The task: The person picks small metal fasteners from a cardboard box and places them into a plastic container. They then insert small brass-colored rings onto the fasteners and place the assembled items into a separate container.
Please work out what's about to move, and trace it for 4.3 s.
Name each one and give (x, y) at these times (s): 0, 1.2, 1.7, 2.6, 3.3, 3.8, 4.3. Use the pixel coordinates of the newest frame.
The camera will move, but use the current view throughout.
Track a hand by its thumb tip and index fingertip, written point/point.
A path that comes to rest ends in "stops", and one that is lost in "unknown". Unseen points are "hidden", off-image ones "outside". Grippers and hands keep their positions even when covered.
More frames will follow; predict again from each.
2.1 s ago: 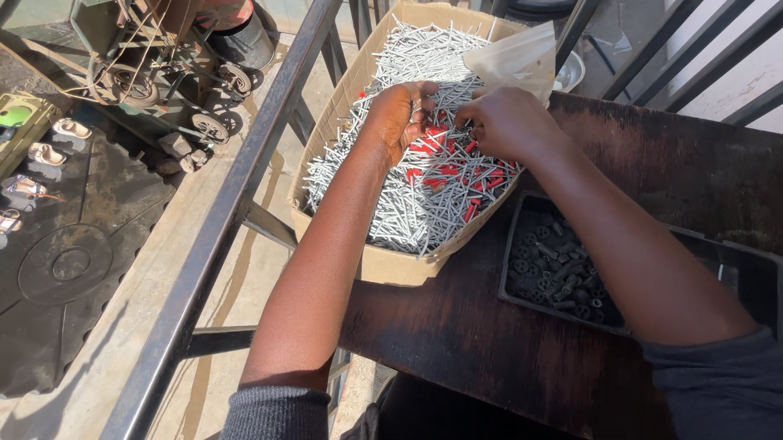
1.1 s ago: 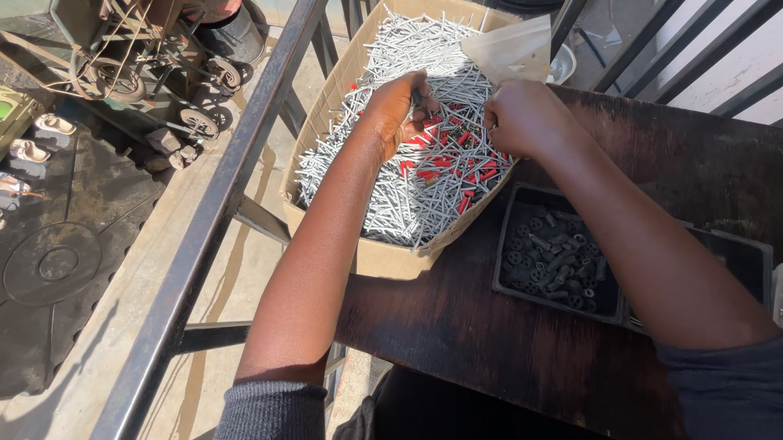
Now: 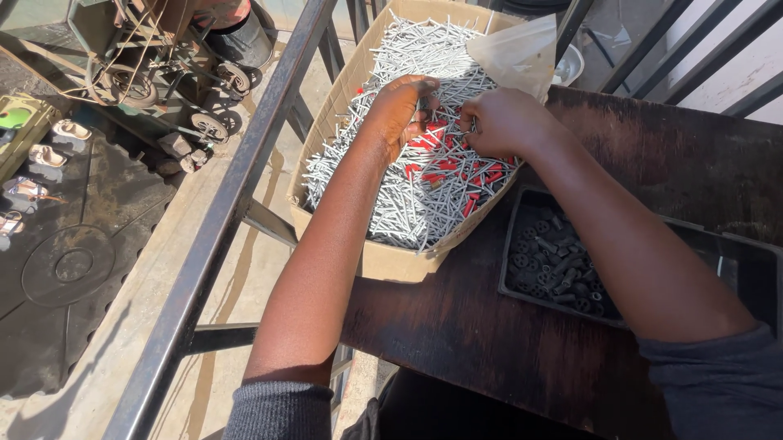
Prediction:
handful of small metal pins and parts: (423, 105) (433, 114) (420, 107) hidden (435, 121) (420, 106) (420, 110)
left hand: (431, 87)/(438, 81) (454, 90)/(453, 102) (429, 94)/(442, 85) (461, 109)/(460, 101) (455, 96)/(451, 98) (426, 77)/(429, 87) (426, 81)/(431, 90)
right hand: (469, 140)/(466, 130) (447, 105)/(450, 96) (511, 132)/(502, 132) (493, 109)/(491, 108) (491, 172)/(479, 154) (492, 167)/(485, 156) (479, 157)/(473, 145)

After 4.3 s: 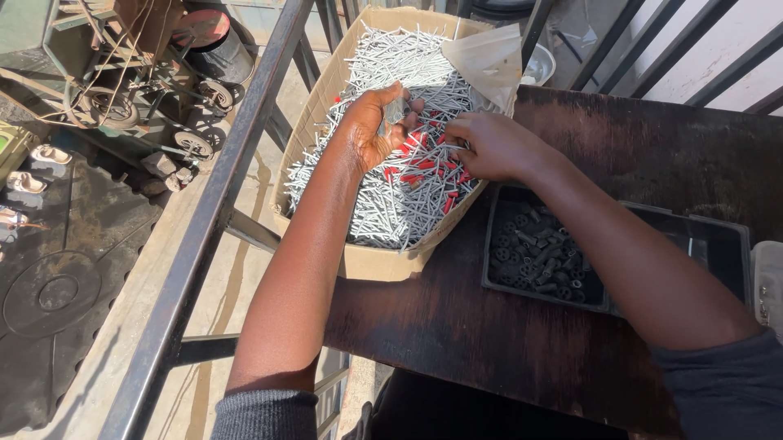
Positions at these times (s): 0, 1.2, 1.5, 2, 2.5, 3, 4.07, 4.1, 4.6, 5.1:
bunch of white wire pieces: hidden (462, 111) (493, 102) (753, 279) (671, 256) stops
dark gray plastic sleeve: hidden hidden hidden (495, 101) (689, 285) (719, 305) (722, 306) (721, 306) (684, 265) (695, 266)
left hand: (399, 86)/(404, 94) (439, 109)/(437, 125) (442, 110)/(439, 127) (492, 111)/(499, 122) (678, 284)/(679, 293) (702, 299)/(706, 299) (712, 303)/(706, 307) (712, 302)/(705, 306) (691, 265)/(687, 269) (693, 264)/(696, 273)
right hand: (455, 156)/(449, 145) (450, 116)/(450, 115) (481, 99)/(480, 99) (766, 264)/(751, 263) (714, 285)/(697, 269) (734, 310)/(744, 300) (732, 313)/(734, 292) (728, 317)/(735, 293) (711, 300)/(708, 297) (754, 284)/(761, 280)

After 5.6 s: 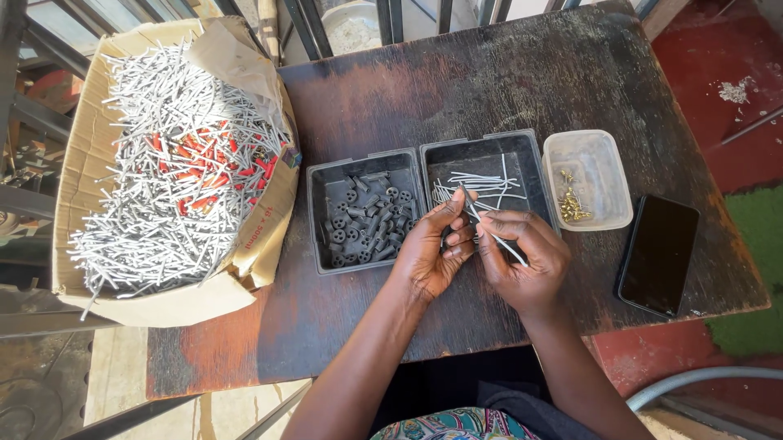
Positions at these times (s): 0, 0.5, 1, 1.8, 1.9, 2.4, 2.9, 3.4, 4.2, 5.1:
handful of small metal pins and parts: hidden hidden hidden hidden hidden hidden (416, 216) (437, 210) (450, 211) (403, 206)
long white wire piece: (508, 247) (514, 243) (519, 193) (398, 96) (448, 151) (411, 156) (505, 179) hidden hidden hidden
dark gray plastic sleeve: (470, 205) (475, 204) (488, 223) (439, 210) (433, 208) (402, 200) hidden hidden hidden hidden
dark gray plastic sleeve: hidden hidden hidden hidden hidden hidden (414, 216) (434, 215) (488, 201) hidden
dark gray plastic sleeve: hidden hidden hidden hidden hidden hidden (404, 221) (423, 220) (437, 217) (393, 211)
dark gray plastic sleeve: hidden hidden hidden hidden hidden hidden (408, 241) (428, 239) (440, 234) (397, 227)
dark gray plastic sleeve: hidden hidden hidden hidden hidden hidden (395, 229) (415, 228) (425, 224) (383, 219)
left hand: (462, 195)/(478, 194) (470, 199)/(481, 203) (485, 224)/(486, 230) (425, 207)/(431, 210) (441, 203)/(446, 206) (425, 212)/(436, 211) (388, 192)/(421, 165) (404, 193)/(439, 165) (421, 190)/(452, 162) (376, 190)/(395, 169)
right hand: (480, 222)/(481, 225) (482, 223)/(486, 221) (487, 205)/(482, 204) (390, 121)/(374, 127) (430, 174)/(416, 172) (391, 182)/(394, 185) (500, 168)/(480, 164) (491, 204)/(481, 189) (483, 189)/(481, 169) (475, 198)/(475, 200)

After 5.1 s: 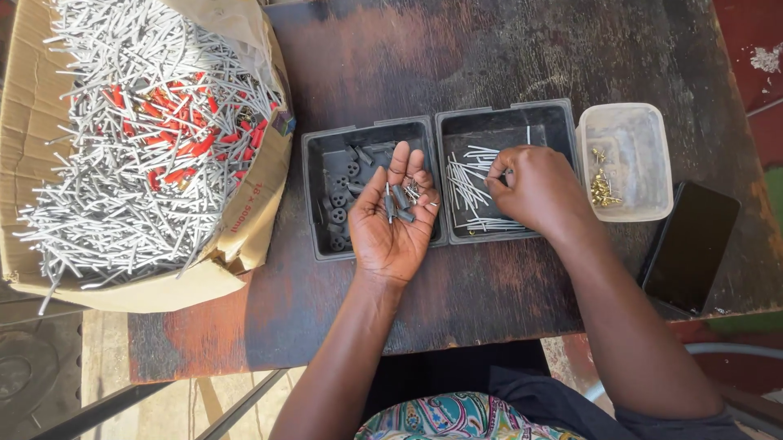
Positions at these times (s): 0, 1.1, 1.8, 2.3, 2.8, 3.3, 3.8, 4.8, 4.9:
handful of small metal pins and parts: (412, 191) (415, 191) (415, 191) (413, 189) (414, 192) (416, 192) (350, 184) (371, 200) (375, 208)
dark gray plastic sleeve: (400, 197) (403, 193) (402, 194) (402, 193) (401, 194) (404, 193) (336, 192) (359, 207) (359, 212)
dark gray plastic sleeve: (405, 215) (407, 213) (407, 214) (406, 213) (406, 213) (408, 213) (344, 210) (362, 227) (364, 230)
dark gray plastic sleeve: (389, 205) (391, 201) (391, 203) (391, 202) (391, 203) (393, 203) (325, 201) (347, 217) (347, 222)
left hand: (381, 172)/(405, 146) (388, 167)/(412, 147) (389, 168)/(412, 147) (389, 166)/(411, 148) (388, 168)/(410, 149) (391, 167)/(411, 151) (316, 167)/(335, 134) (332, 180)/(367, 141) (334, 182)/(370, 144)
right hand: (494, 183)/(494, 185) (505, 175)/(502, 172) (514, 177)/(510, 176) (503, 169)/(507, 168) (513, 173)/(506, 170) (606, 154)/(603, 145) (466, 165)/(464, 151) (358, 237)/(339, 197) (363, 236)/(343, 202)

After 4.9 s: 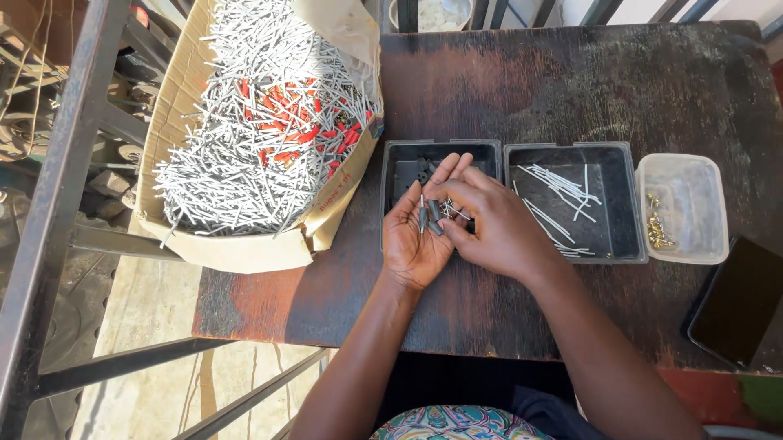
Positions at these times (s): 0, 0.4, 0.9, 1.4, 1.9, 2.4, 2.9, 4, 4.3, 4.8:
handful of small metal pins and parts: (449, 209) (403, 194) (429, 197) (434, 198) (432, 201) (430, 203) (428, 206) (472, 211) (491, 215) (506, 220)
dark gray plastic sleeve: (434, 210) (524, 159) hidden hidden hidden hidden hidden hidden hidden hidden
dark gray plastic sleeve: (436, 227) (395, 216) (420, 218) (444, 215) (421, 202) hidden hidden hidden hidden hidden
dark gray plastic sleeve: (422, 218) (382, 209) (409, 212) (422, 215) (424, 218) (435, 213) hidden hidden hidden hidden
short white wire piece: hidden hidden hidden hidden hidden (422, 200) (410, 202) (456, 212) (474, 214) (513, 208)
left hand: (419, 180)/(454, 153) (375, 179)/(393, 153) (399, 182)/(419, 171) (406, 182)/(417, 190) (412, 181)/(415, 195) (409, 179)/(423, 185) (394, 179)/(407, 181) (442, 187)/(471, 159) (452, 183)/(498, 157) (505, 196)/(539, 169)
right hand: (442, 227)/(430, 195) (527, 183)/(523, 144) (428, 227)/(428, 217) (448, 213)/(440, 203) (418, 210)/(416, 186) (422, 219)/(427, 204) (480, 190)/(468, 183) (488, 227)/(485, 218) (568, 207)/(572, 198) (513, 215)/(515, 208)

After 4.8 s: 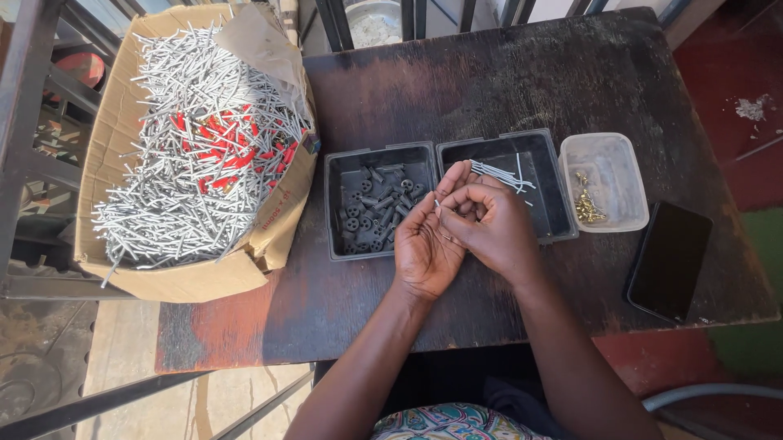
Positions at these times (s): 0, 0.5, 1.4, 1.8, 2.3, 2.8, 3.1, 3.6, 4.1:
handful of small metal pins and parts: (434, 216) (449, 218) (439, 227) (452, 230) (454, 234) (457, 236) (445, 235) (462, 216) hidden
left hand: (432, 194)/(460, 165) (424, 195)/(456, 165) (418, 196)/(454, 167) (433, 193)/(477, 170) (438, 196)/(483, 173) (438, 198)/(483, 176) (436, 197)/(472, 175) (453, 178)/(478, 173) (642, 172)/(634, 183)
right hand: (439, 211)/(440, 204) (484, 204)/(482, 192) (510, 196)/(501, 206) (465, 226)/(462, 204) (464, 229)/(464, 212) (482, 206)/(483, 198) (534, 192)/(539, 181) (536, 207)/(535, 194) (761, 222)/(749, 213)

